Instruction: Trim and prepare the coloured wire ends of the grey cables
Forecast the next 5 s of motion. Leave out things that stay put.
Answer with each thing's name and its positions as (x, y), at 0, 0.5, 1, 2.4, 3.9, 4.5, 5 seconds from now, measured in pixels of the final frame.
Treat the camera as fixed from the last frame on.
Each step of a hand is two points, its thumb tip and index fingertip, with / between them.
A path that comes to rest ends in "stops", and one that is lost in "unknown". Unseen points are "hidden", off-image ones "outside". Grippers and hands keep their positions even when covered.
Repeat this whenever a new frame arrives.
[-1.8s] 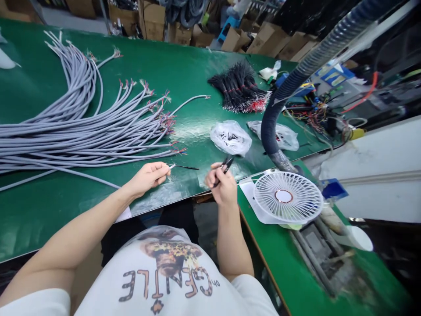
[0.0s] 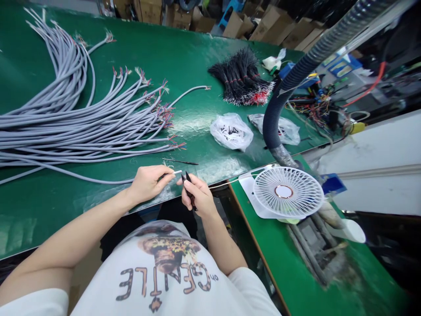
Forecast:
black wire snips: (188, 187) (205, 174) (193, 178) (193, 180) (191, 173) (168, 171) (181, 172)
single grey cable: (82, 176) (83, 175) (83, 174) (88, 174) (99, 173) (110, 176) (120, 179)
left hand: (174, 176)/(174, 177) (176, 182)/(176, 183) (176, 185)/(176, 186) (175, 176)/(174, 180) (172, 176)/(172, 176) unknown
right hand: (184, 181)/(179, 184) (194, 172)/(193, 170) (184, 181)/(182, 186) (186, 180)/(181, 176) (175, 176)/(172, 162) (163, 173)/(165, 173) (173, 172)/(176, 179)

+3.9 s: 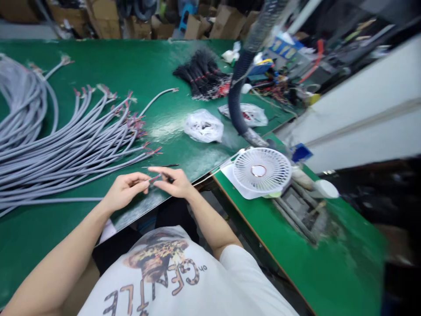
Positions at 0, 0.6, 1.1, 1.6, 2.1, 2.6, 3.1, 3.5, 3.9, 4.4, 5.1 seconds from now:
black wire snips: (167, 176) (147, 179) (157, 177) (165, 171) (171, 171) (157, 177) (162, 181) (154, 179) (154, 179) (152, 178) (199, 126)
single grey cable: (69, 200) (82, 201) (93, 201) (58, 200) (55, 201) (53, 201) (53, 201) (56, 201) (59, 201) (61, 200) (67, 201)
right hand: (153, 183)/(148, 171) (142, 183)/(145, 182) (148, 180)/(154, 186) (153, 173)/(152, 178) (156, 174)/(155, 173) (155, 178)/(148, 180) (151, 186)/(154, 179) (151, 185)/(153, 173) (151, 184)/(154, 175) (153, 181)/(156, 180) (194, 132)/(193, 132)

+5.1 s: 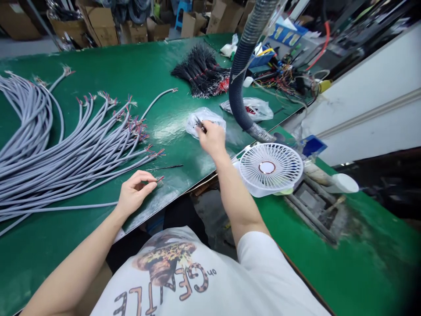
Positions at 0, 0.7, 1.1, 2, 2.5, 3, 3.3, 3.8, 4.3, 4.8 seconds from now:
black wire snips: (201, 126) (187, 142) (222, 118) (163, 174) (166, 177) (168, 188) (164, 213) (159, 192) (169, 199) (159, 202)
single grey cable: (76, 207) (75, 208) (75, 210) (58, 213) (57, 217) (48, 223) (45, 225) (42, 222) (46, 215) (49, 212)
left hand: (156, 185)/(156, 183) (157, 185)/(157, 184) (156, 185)/(156, 184) (147, 182)/(147, 182) (145, 182)/(143, 184) (140, 201)/(142, 201) (144, 215)/(138, 215) (145, 209)/(143, 196) (150, 200)/(150, 190) (151, 205)/(151, 192)
right hand: (196, 131)/(196, 132) (187, 145)/(189, 144) (221, 121)/(221, 118) (149, 177)/(151, 179) (150, 180)/(153, 182) (147, 189)/(149, 192) (143, 210)/(144, 213) (142, 195)/(144, 196) (161, 198)/(157, 193) (154, 203)/(149, 197)

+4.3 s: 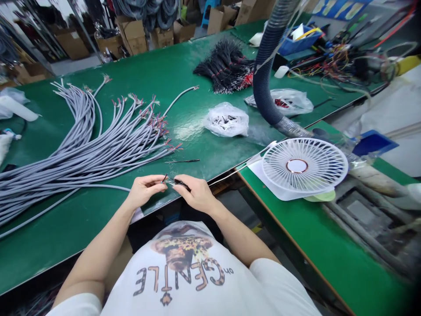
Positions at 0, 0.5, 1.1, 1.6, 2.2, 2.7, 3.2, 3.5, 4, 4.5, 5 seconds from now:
black wire snips: (182, 184) (174, 187) (176, 189) (178, 190) (178, 191) (182, 186) (209, 137) (218, 137) (222, 144) stops
single grey cable: (89, 185) (91, 184) (89, 185) (95, 185) (95, 185) (93, 185) (102, 186) (104, 185) (93, 186) (84, 187) (81, 178)
left hand: (166, 187)/(166, 179) (166, 191)/(167, 181) (167, 182)/(168, 185) (169, 184)/(168, 186) (168, 182)/(166, 186) (168, 180)/(166, 184) (165, 186)/(168, 181) (169, 209)/(174, 204) (169, 180)/(171, 179) (167, 184)/(169, 182) (140, 136)/(132, 121)
right hand: (175, 185)/(172, 181) (169, 190)/(165, 184) (169, 191)/(166, 188) (170, 193)/(170, 193) (169, 195)/(166, 190) (171, 190)/(170, 190) (201, 139)/(204, 144) (215, 137)/(220, 135) (177, 179)/(179, 168) (164, 176)/(170, 178) (186, 160)/(185, 160)

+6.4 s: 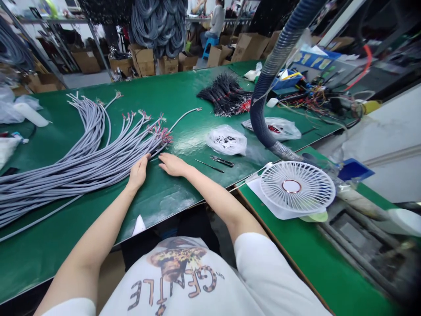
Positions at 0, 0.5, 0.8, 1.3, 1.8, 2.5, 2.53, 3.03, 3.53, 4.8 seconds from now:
left hand: (146, 158)/(151, 155) (129, 152)/(144, 154) (117, 148)/(139, 152) (114, 158)/(131, 160) (185, 221)/(195, 221) (181, 210)/(189, 203) (180, 210)/(189, 203) (176, 214)/(181, 204) (173, 216)/(178, 206) unknown
right hand: (160, 167)/(158, 160) (154, 175)/(145, 170) (157, 182)/(149, 182) (171, 190)/(160, 190) (178, 182)/(168, 181) (180, 203)/(169, 193) (178, 201)/(168, 192) (179, 228)/(167, 219) (178, 230)/(168, 220) (235, 213)/(228, 207)

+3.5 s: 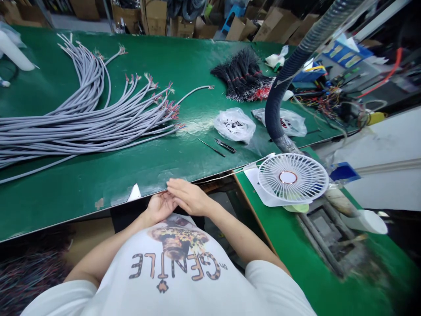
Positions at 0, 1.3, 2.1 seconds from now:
right hand: (174, 200)/(165, 191) (233, 191)/(227, 185) (189, 162)/(184, 161)

